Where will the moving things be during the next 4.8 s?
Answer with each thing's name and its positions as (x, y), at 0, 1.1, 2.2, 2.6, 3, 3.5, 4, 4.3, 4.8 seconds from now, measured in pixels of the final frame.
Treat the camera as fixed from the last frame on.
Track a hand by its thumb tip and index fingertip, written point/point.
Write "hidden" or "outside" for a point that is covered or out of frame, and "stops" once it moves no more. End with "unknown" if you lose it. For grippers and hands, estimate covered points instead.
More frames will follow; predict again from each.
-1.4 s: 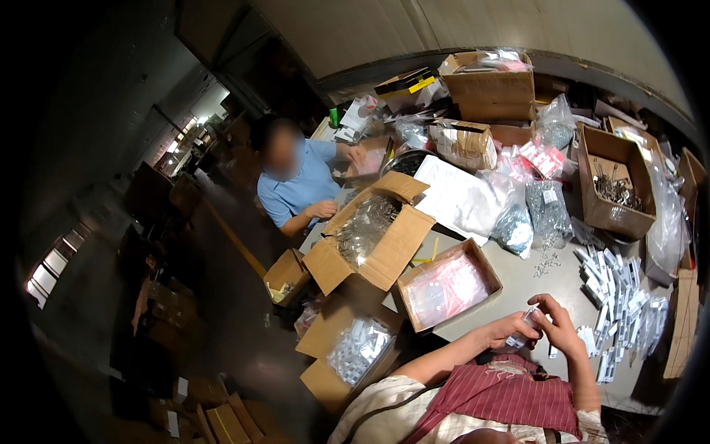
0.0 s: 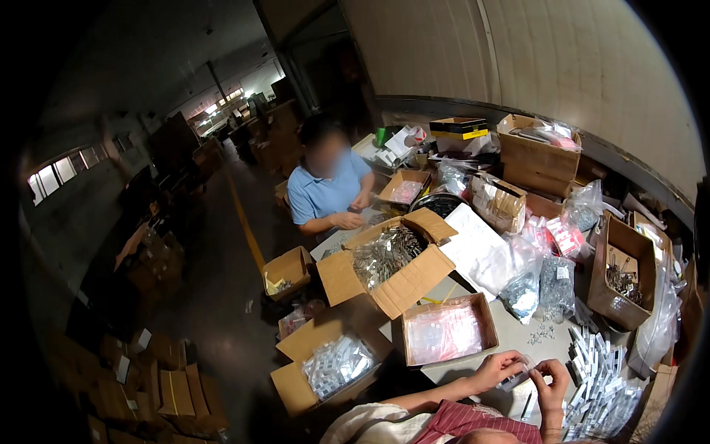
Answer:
small clear plastic bag of metal parts: (517, 375) (514, 392) (510, 386) (505, 386) (460, 364) (345, 340) (344, 339) (343, 334) (349, 345)
left hand: (521, 368)/(524, 366) (517, 374)/(517, 370) (511, 373)/(510, 369) (504, 368)/(507, 360) (461, 372)/(463, 355) (335, 337)/(351, 330) (333, 337)/(345, 328) (334, 333)/(342, 324) (337, 345)/(344, 338)
right hand: (533, 374)/(538, 371) (522, 380)/(525, 376) (515, 398)/(521, 396) (516, 393)/(516, 395) (470, 374)/(467, 372) (473, 344)/(472, 324) (462, 344)/(473, 319) (464, 341)/(474, 319) (467, 337)/(473, 324)

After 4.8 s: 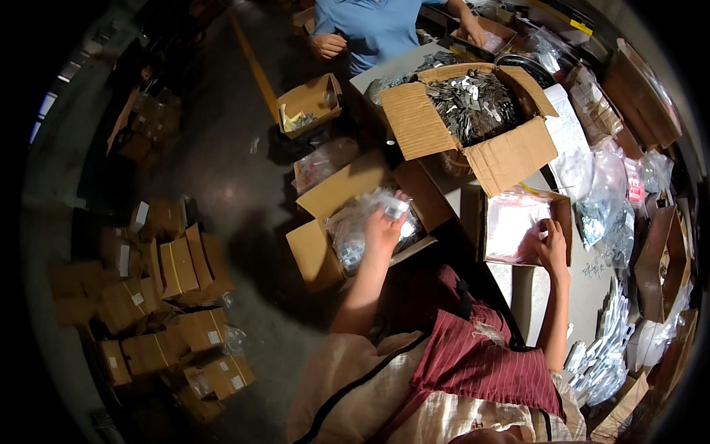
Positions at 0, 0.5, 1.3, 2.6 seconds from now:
small clear plastic bag of metal parts: (392, 205) (396, 213) (352, 210) (333, 214)
left hand: (376, 204)/(385, 196) (412, 213)/(416, 207) (361, 214)/(348, 200) (354, 220)/(342, 203)
right hand: (532, 236)/(540, 224) (549, 227)/(549, 219) (543, 251)/(543, 241) (546, 251)/(547, 239)

